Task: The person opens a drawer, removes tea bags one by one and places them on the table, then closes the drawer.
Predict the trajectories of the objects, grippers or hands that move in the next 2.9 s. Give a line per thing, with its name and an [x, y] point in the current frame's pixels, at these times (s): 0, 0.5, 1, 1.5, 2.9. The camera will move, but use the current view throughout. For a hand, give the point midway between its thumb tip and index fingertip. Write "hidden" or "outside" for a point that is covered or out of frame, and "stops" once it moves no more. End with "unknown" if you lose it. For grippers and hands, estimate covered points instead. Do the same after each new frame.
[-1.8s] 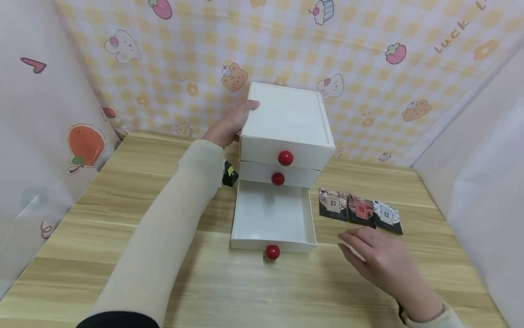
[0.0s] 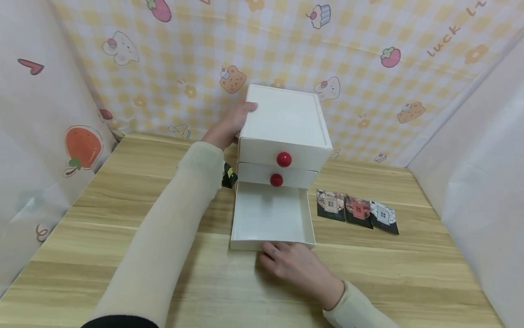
white drawer with red knob: [273, 221] [273, 212] [270, 203] [271, 196] [257, 190]
right hand: [266, 258] [267, 243] [262, 229] [264, 219] [264, 199]

